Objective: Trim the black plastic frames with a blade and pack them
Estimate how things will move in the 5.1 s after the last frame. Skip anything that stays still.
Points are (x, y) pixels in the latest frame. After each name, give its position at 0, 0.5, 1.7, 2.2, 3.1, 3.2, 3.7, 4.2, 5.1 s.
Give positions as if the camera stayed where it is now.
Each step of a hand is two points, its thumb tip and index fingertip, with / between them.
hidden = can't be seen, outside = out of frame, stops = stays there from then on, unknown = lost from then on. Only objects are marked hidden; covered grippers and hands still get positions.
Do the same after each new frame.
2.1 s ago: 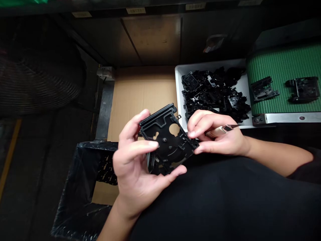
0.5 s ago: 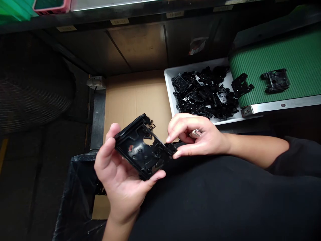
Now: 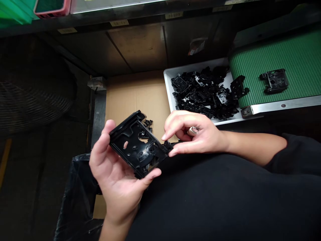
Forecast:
black plastic frame: (139, 146) (136, 140) (70, 201) (95, 208) (131, 204) (128, 203) hidden hidden hidden
black plastic frame: hidden hidden (144, 129) (144, 129) (144, 129) (144, 129) (144, 129) (142, 119) (154, 144)
metal trimming blade: (193, 131) (188, 125) (122, 178) (100, 216) (125, 205) (125, 203) (139, 176) (172, 135) (187, 118)
left hand: (164, 171)/(106, 134) (162, 166)/(102, 132) (111, 211)/(21, 205) (97, 209)/(96, 204) (132, 203)/(129, 203) (127, 204)/(124, 205) (132, 143)/(129, 136) (147, 126)/(132, 113) (157, 162)/(122, 133)
right hand: (172, 162)/(166, 143) (170, 155)/(163, 138) (101, 212)/(93, 196) (97, 224)/(89, 223) (120, 213)/(125, 212) (119, 211)/(124, 210) (130, 182)/(131, 182) (163, 138)/(162, 139) (171, 143)/(155, 116)

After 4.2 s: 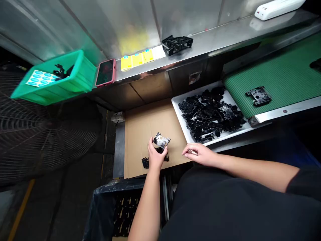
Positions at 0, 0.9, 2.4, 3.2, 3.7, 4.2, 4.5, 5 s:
black plastic frame: (161, 141) (185, 159) (183, 136) (160, 146) (140, 161) (134, 168) (131, 173) (129, 172)
metal trimming blade: (193, 152) (207, 136) (206, 125) (183, 140) (166, 156) (158, 167) (154, 173) (158, 174)
left hand: (166, 147)/(153, 137) (189, 177)/(169, 152) (176, 141)/(173, 133) (153, 157)/(150, 139) (146, 183)/(114, 157) (133, 195)/(115, 171) (131, 202)/(116, 185) (131, 203)/(101, 166)
right hand: (185, 156)/(184, 157) (200, 156)/(185, 138) (193, 134)/(193, 132) (169, 153)/(172, 147) (153, 170)/(150, 160) (143, 180)/(143, 170) (140, 185)/(139, 174) (143, 188)/(141, 176)

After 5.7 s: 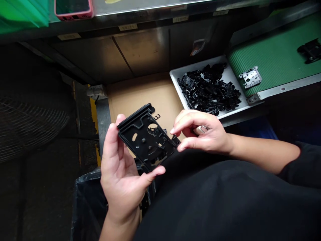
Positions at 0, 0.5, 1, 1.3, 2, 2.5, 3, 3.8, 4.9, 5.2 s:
black plastic frame: (147, 139) (175, 113) (202, 105) (209, 108) (173, 160) (131, 233) (146, 231) hidden hidden hidden
black plastic frame: hidden hidden hidden hidden hidden (155, 137) (155, 137) (155, 137) (186, 117) (191, 116)
metal trimming blade: (202, 129) (221, 98) (241, 86) (246, 86) (214, 148) (153, 228) (147, 231) (163, 190) (228, 108) (235, 106)
left hand: (168, 169)/(114, 127) (195, 141)/(143, 102) (219, 129)/(178, 97) (224, 132)/(187, 102) (178, 177)/(150, 157) (133, 228)/(127, 229) (147, 227)/(145, 227) (145, 157)/(139, 151) (203, 130)/(188, 97) (216, 127)/(190, 95)
right hand: (178, 153)/(174, 137) (205, 125)/(201, 109) (231, 111)/(223, 100) (236, 112)/(230, 100) (204, 172)/(193, 163) outside/(150, 233) (152, 239)/(144, 240) (157, 201)/(156, 200) (215, 120)/(209, 110) (223, 121)/(220, 109)

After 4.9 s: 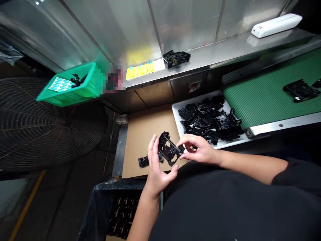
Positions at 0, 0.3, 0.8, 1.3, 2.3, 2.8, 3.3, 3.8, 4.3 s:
black plastic frame: (170, 149) (173, 149) (175, 149) (179, 148) (175, 152) (173, 156) (154, 149) (138, 144) (131, 152)
metal trimming blade: (193, 149) (196, 149) (202, 154) (206, 152) (205, 138) (203, 141) (177, 132) (157, 151) (143, 164)
left hand: (177, 164)/(159, 140) (181, 164)/(159, 139) (183, 165)/(160, 138) (188, 163)/(165, 135) (182, 175)/(156, 147) unknown
right hand: (180, 159)/(178, 148) (183, 162)/(182, 151) (191, 164)/(189, 154) (196, 166)/(193, 154) (195, 162)/(177, 137) (192, 169)/(173, 143) (162, 152)/(151, 126) (140, 166)/(132, 144) (127, 176)/(118, 159)

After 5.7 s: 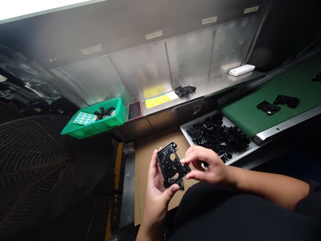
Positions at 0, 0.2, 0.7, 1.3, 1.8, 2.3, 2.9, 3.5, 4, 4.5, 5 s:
black plastic frame: (172, 165) (171, 170) (175, 176) (175, 181) (179, 179) (194, 156) (211, 148) (223, 147) (231, 155) (235, 161) (236, 160)
metal trimming blade: (204, 166) (207, 170) (211, 174) (216, 181) (221, 178) (229, 149) (244, 137) (253, 134) (259, 139) (256, 143) (262, 146)
left hand: (177, 183)/(156, 154) (178, 188)/(148, 159) (188, 203)/(165, 175) (192, 212)/(142, 173) (199, 210)/(156, 167) (212, 178)/(172, 147) (230, 167)/(189, 141) (240, 166)/(201, 142) (252, 174)/(207, 152) (238, 173)/(214, 160) (253, 178)/(210, 157)
right hand: (188, 181)/(183, 165) (191, 184)/(185, 169) (196, 189)/(187, 173) (199, 197)/(190, 180) (204, 196)/(196, 179) (217, 169)/(208, 153) (235, 156)/(225, 143) (249, 154)/(237, 141) (258, 162)/(246, 148) (259, 166)/(246, 154) (265, 172)/(252, 157)

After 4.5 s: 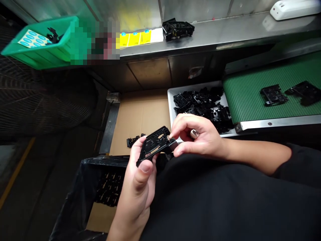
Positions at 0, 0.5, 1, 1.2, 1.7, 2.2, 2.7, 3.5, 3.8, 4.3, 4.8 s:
black plastic frame: (156, 145) (161, 144) (153, 149) (150, 148) (148, 147) (144, 150) (144, 151) (144, 151) (136, 155) (96, 178) (34, 229)
metal trimming blade: (194, 134) (199, 139) (199, 142) (198, 142) (198, 141) (198, 140) (199, 141) (199, 139) (190, 141) (155, 161) (99, 204)
left hand: (144, 158)/(147, 135) (161, 168)/(145, 132) (167, 174)/(138, 153) (164, 174)/(141, 162) (165, 174)/(112, 137) (165, 174)/(111, 140) (166, 176)/(112, 144) (170, 178)/(110, 146) (161, 181)/(99, 150) (128, 202)/(49, 179) (78, 237)/outside
right hand: (172, 160)/(174, 142) (177, 167)/(177, 147) (178, 162)/(172, 148) (177, 160)/(171, 146) (175, 163)/(170, 147) (176, 165)/(172, 148) (177, 167)/(174, 150) (178, 165)/(174, 149) (169, 167)/(166, 151) (131, 191)/(127, 172) (73, 240)/(65, 222)

